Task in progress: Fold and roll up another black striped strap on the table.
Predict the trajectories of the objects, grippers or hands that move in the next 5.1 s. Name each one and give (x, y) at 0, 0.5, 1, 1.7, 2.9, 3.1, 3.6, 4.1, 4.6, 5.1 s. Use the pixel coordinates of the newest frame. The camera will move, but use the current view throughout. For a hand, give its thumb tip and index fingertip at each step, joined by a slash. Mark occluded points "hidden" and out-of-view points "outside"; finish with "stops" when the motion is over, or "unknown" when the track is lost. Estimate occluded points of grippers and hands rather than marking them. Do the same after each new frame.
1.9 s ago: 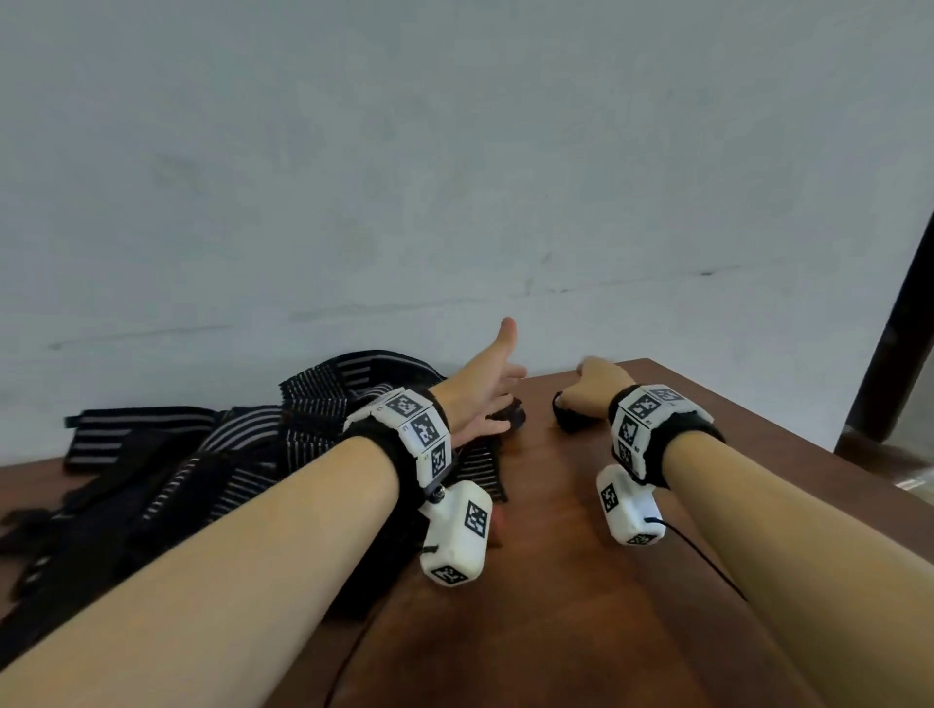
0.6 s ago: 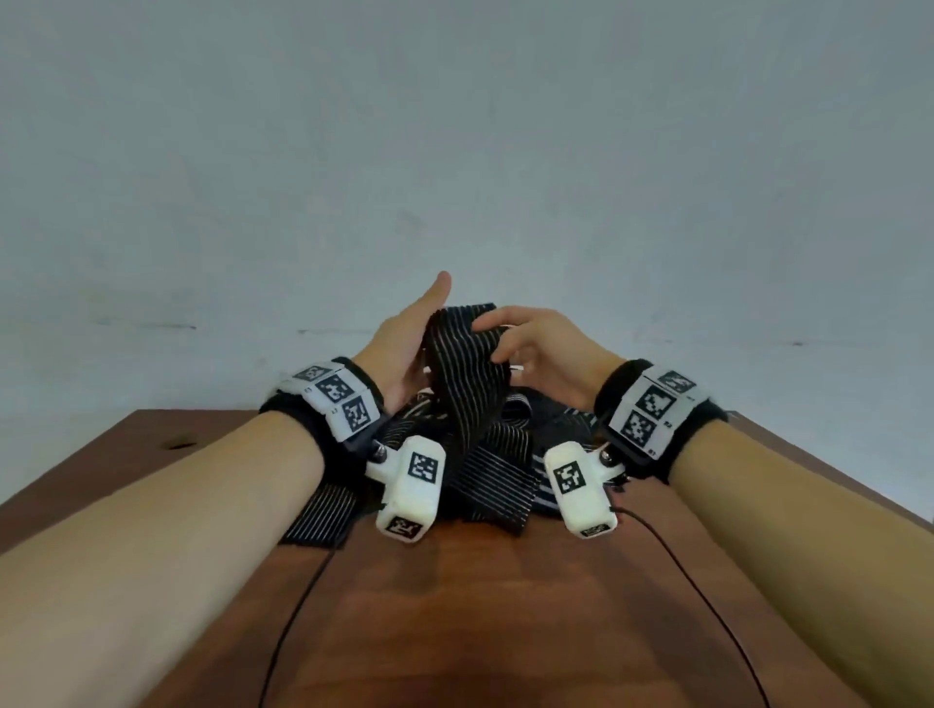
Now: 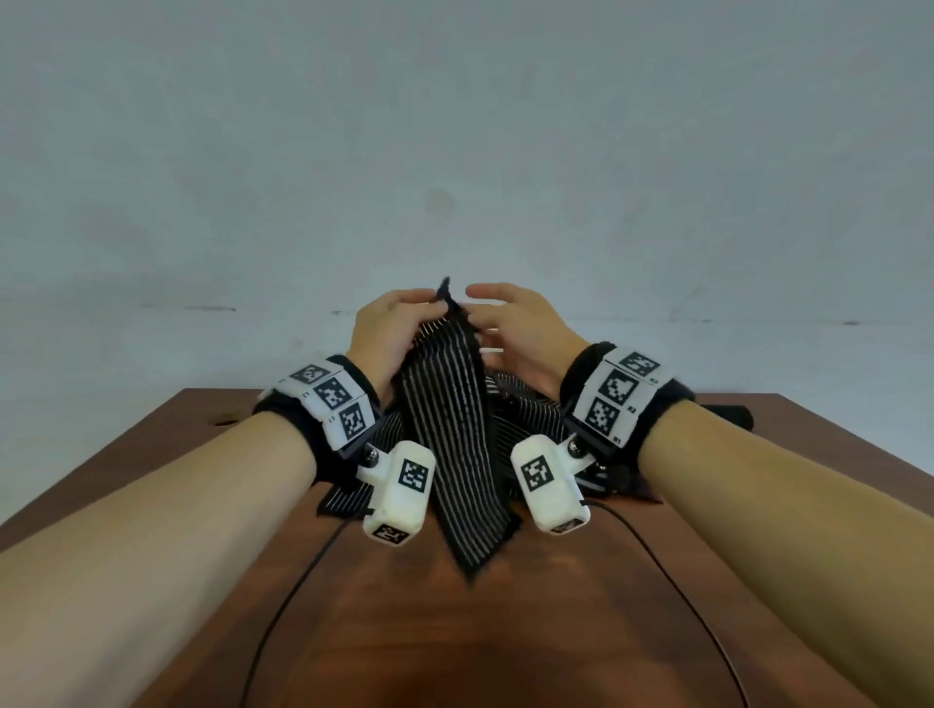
black strap with thin white stripes: (455, 423) (407, 430) (417, 415) (461, 366) (450, 389) (468, 399) (438, 414) (457, 398) (484, 378) (457, 405)
left hand: (449, 313)/(438, 300) (387, 336)/(386, 342) (376, 345)/(393, 358) (445, 323)/(455, 333) (420, 305)/(449, 308) (424, 341)/(452, 332) (375, 321)/(403, 336) (417, 326)/(436, 329) (382, 315)/(389, 308) (441, 329)/(444, 331)
right hand: (470, 319)/(461, 299) (486, 373)/(496, 380) (468, 373)/(478, 380) (478, 310)/(468, 323) (452, 342)/(465, 276) (484, 326)/(479, 336) (461, 363)/(452, 367) (483, 329)/(476, 334) (489, 314)/(479, 325) (464, 338)/(461, 355)

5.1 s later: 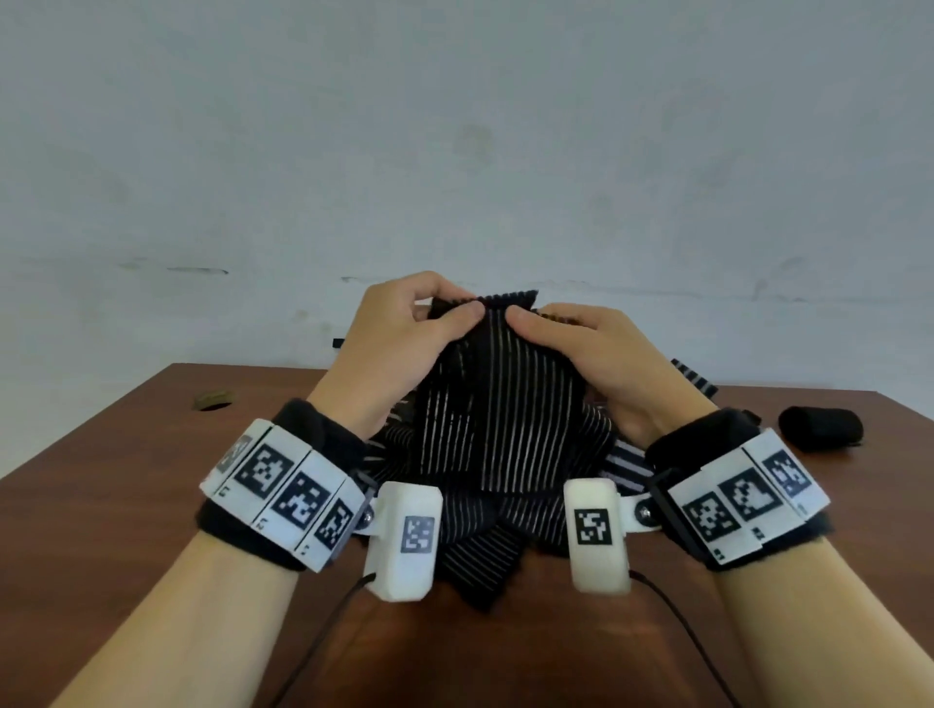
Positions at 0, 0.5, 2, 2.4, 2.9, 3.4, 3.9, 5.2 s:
black strap with thin white stripes: (496, 409) (462, 409) (501, 420) (529, 409) (485, 387) (462, 388) (513, 414) (502, 426)
left hand: (476, 302)/(480, 306) (431, 266)/(439, 269) (392, 292)/(408, 273) (431, 283)/(467, 270) (469, 275)/(487, 260) (433, 313)/(452, 255) (493, 319)/(517, 264) (494, 296)/(517, 286)
right hand: (510, 316)/(503, 340) (518, 327)/(516, 303) (568, 304)/(552, 308) (534, 288)/(552, 305) (505, 303)/(509, 254) (517, 283)/(517, 279) (552, 271)/(547, 265) (542, 297)/(538, 295)

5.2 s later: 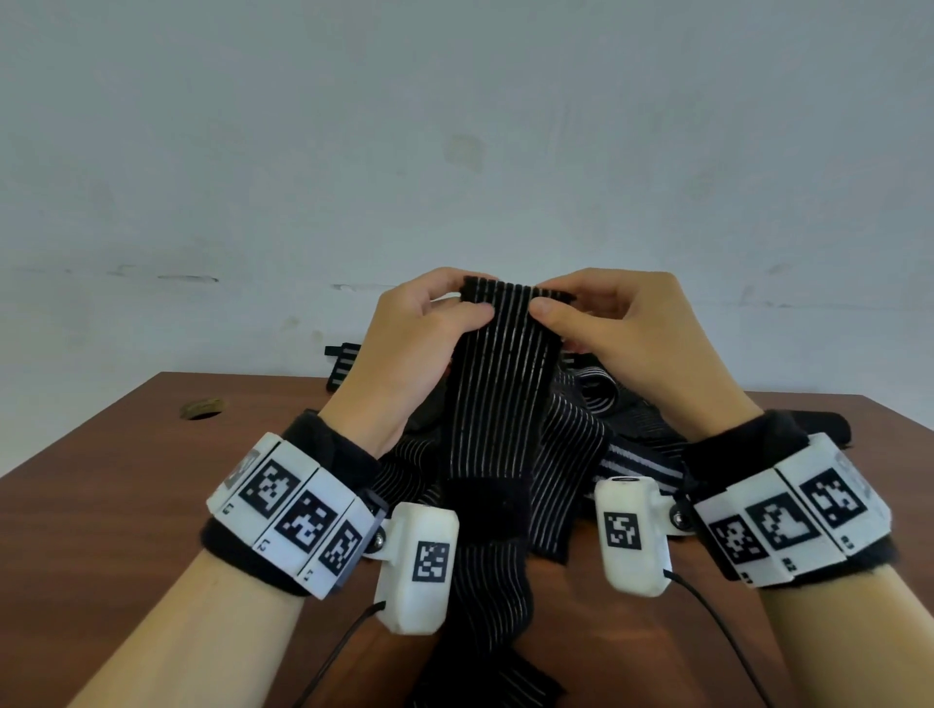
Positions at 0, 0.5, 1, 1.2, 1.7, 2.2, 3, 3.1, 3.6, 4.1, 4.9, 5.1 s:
black strap with thin white stripes: (496, 431) (505, 446) (510, 446) (495, 446) (498, 442) (498, 441) (490, 438) (487, 435) (475, 435) (471, 408) (485, 415) (478, 414)
left hand: (487, 300)/(510, 290) (483, 319)/(508, 301) (495, 279)/(512, 317) (490, 301)/(510, 304) (486, 322)/(503, 307) (492, 304)/(512, 322) (491, 320)/(502, 314) (491, 304)/(500, 327) (476, 325)/(502, 325) (476, 300)/(500, 315) (472, 247)/(484, 298) (457, 255)/(490, 297)
right hand: (534, 301)/(531, 299) (528, 320)/(532, 308) (539, 322)/(531, 303) (529, 328)/(521, 304) (522, 326)/(520, 309) (522, 328)/(518, 312) (518, 319)/(509, 320) (515, 322)/(504, 323) (504, 331)/(498, 324) (521, 303)/(507, 298) (524, 320)/(517, 291) (517, 326)/(512, 292)

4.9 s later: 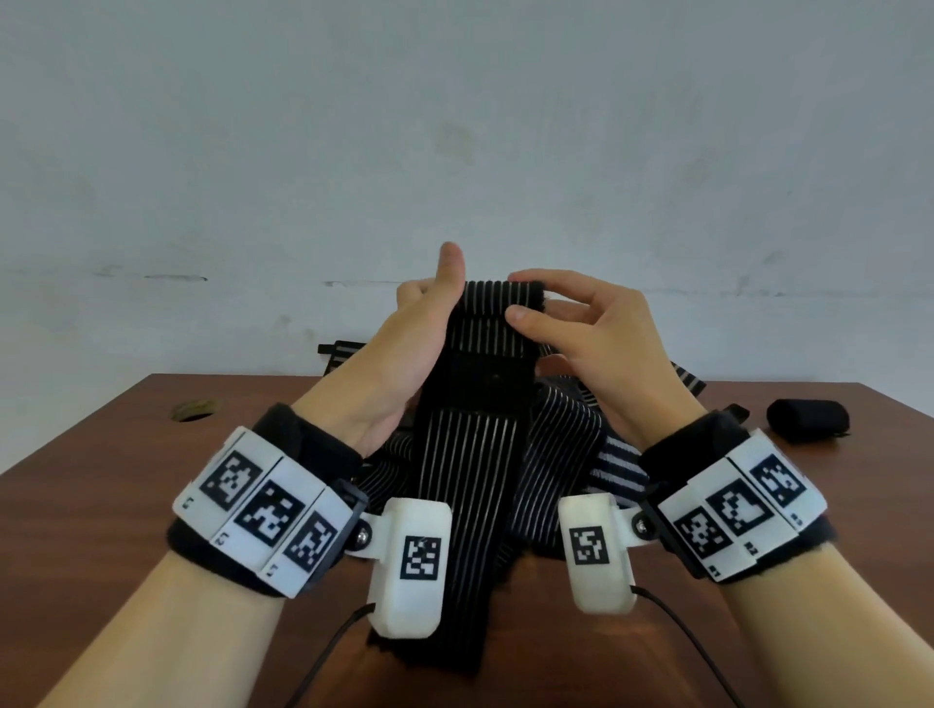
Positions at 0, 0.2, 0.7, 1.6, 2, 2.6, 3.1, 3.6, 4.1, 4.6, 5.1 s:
black strap with thin white stripes: (479, 409) (471, 407) (472, 416) (473, 404) (478, 412) (479, 378) (459, 372) (490, 404) (497, 387) (475, 390) (493, 380)
left hand: (461, 236)/(475, 290) (446, 245)/(481, 288) (455, 280)/(475, 278) (467, 284)/(487, 263) (467, 270)/(489, 292) (458, 274)/(453, 237) (444, 273)/(437, 228) (484, 264)/(495, 283) (474, 274)/(497, 286) (463, 275)/(480, 292) (475, 261)/(505, 304)
right hand: (516, 311)/(509, 281) (510, 317)/(504, 283) (511, 287)/(498, 286) (503, 292)/(494, 282) (495, 314)/(492, 287) (504, 314)/(487, 280) (476, 307)/(479, 287) (511, 311)/(506, 270) (508, 299)/(503, 285) (489, 317)/(494, 285) (503, 328)/(500, 289)

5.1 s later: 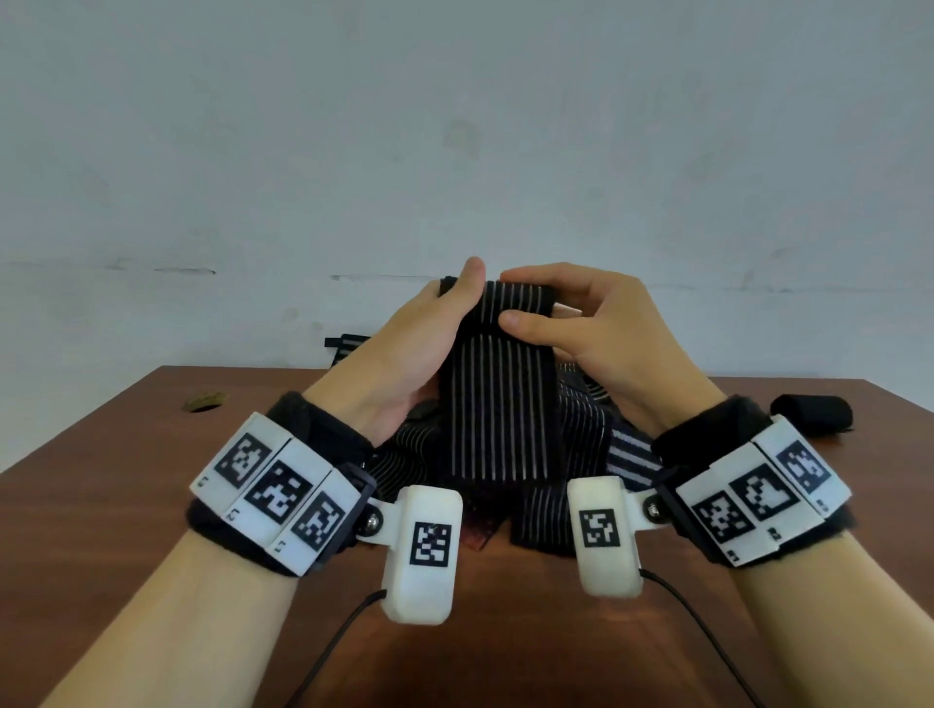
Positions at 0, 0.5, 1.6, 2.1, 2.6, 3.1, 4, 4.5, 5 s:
black strap with thin white stripes: (499, 372) (512, 351) (503, 321) (508, 317) (507, 317) (492, 322) (893, 458) (837, 446) (837, 440)
left hand: (482, 254)/(511, 298) (501, 288)/(509, 278) (492, 312)/(493, 288) (497, 290)/(517, 318) (503, 312)/(490, 314) (466, 314)/(460, 306) (886, 454)/(865, 447) (819, 395)/(791, 395) (810, 412)/(801, 403)
right hand: (509, 321)/(506, 282) (527, 287)/(511, 294) (519, 312)/(513, 290) (524, 347)/(515, 284) (523, 317)/(522, 304) (507, 314)/(521, 308) (922, 447)/(923, 449) (867, 438)/(876, 448) (875, 441)/(890, 442)

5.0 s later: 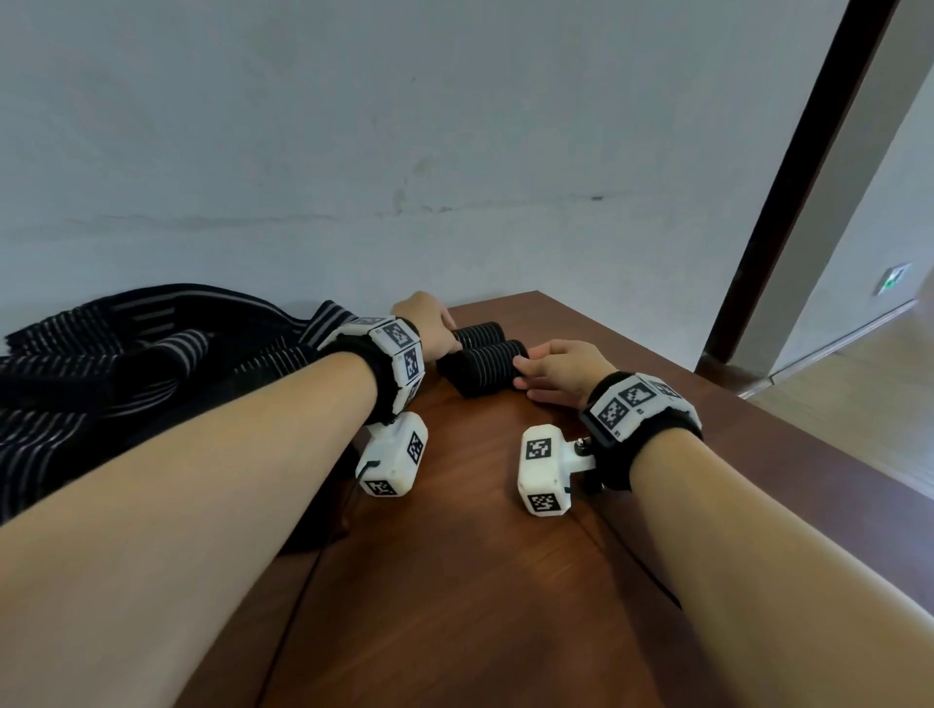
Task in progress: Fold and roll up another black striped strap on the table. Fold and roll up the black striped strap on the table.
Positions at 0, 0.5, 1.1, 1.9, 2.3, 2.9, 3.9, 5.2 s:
black striped strap with velcro patch: (51, 416) (51, 416) (51, 416) (51, 416) (51, 416) outside outside outside
left hand: (458, 344)/(455, 335) (487, 340)/(453, 354) (443, 282)/(433, 309) outside outside outside unknown
right hand: (513, 362)/(524, 359) (509, 364)/(516, 362) (507, 343)/(512, 342) outside outside outside outside outside

